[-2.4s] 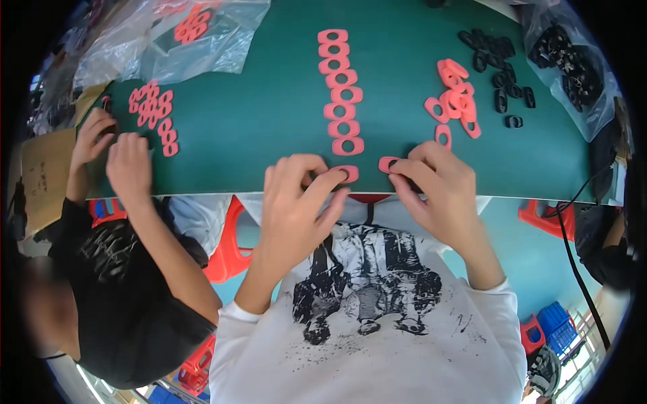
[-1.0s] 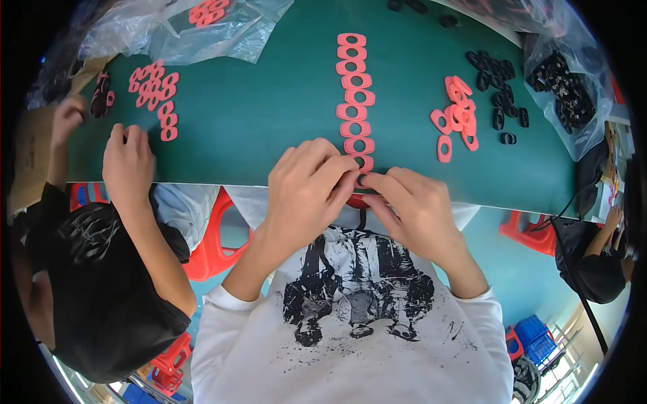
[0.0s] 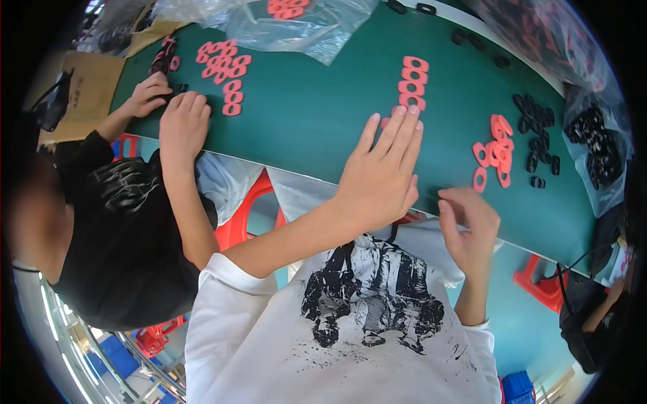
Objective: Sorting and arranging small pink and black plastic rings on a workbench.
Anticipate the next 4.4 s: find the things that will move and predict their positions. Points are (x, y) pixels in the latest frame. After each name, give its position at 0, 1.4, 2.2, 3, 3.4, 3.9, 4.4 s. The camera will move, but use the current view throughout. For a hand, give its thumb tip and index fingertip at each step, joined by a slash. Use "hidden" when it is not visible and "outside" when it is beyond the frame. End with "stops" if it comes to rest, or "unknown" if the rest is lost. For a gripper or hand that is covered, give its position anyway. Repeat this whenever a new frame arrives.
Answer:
row of pink rings: (388, 124) hidden (221, 96) stops
left hand: (410, 182)/(417, 127) (248, 99)/(256, 58) (388, 113)/(380, 53) (346, 122)/(353, 74) (271, 92)/(276, 51) (298, 126)/(294, 75) (242, 139)/(207, 125)
right hand: (443, 204)/(443, 196) (445, 202)/(445, 198) (448, 200)/(448, 194) (449, 201)/(448, 196) (442, 203)/(444, 199) (441, 210)/(443, 206) (419, 195)/(416, 186)

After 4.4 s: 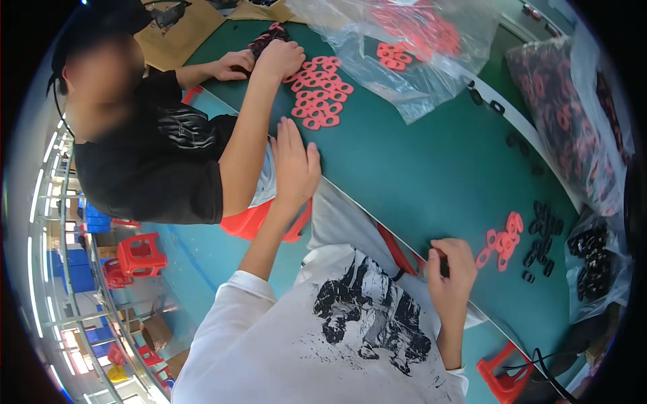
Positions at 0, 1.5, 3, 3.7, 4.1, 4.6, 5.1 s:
row of four pink rings: (325, 114) (339, 116) stops
left hand: (314, 147)/(290, 120) (355, 174)/(339, 139) (322, 155)/(319, 135) (332, 146)/(313, 123) (336, 138)/(314, 117) (306, 91)/(303, 87) (300, 81)/(300, 73)
right hand: (435, 251)/(436, 243) (363, 115)/(352, 97) (347, 90)/(341, 85) (352, 64)/(352, 57) (349, 70)/(347, 61) (334, 61)/(338, 59) (329, 59)/(334, 59)

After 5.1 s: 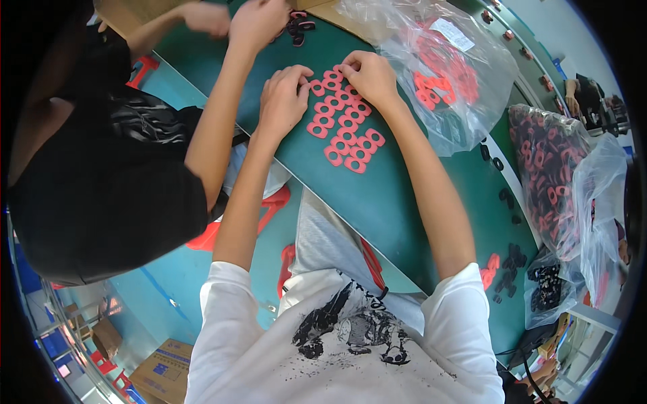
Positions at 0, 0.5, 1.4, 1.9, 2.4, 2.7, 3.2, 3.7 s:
pink oval ring: hidden hidden (428, 251) (416, 243) (407, 126) (371, 85) hidden hidden
pink oval ring: hidden hidden (448, 266) (438, 255) (415, 206) (390, 112) (368, 91) hidden
left hand: (306, 85)/(309, 76) (410, 238)/(423, 230) (416, 255)/(428, 248) (406, 248)/(412, 245) (395, 129)/(399, 128) (360, 81)/(362, 80) (360, 75)/(360, 72) (470, 209)/(474, 205)
right hand: (344, 67)/(347, 68) (453, 233)/(457, 225) (446, 273)/(451, 267) (444, 255)/(448, 251) (415, 216)/(419, 205) (388, 120)/(393, 114) (370, 86)/(371, 82) (417, 225)/(419, 217)

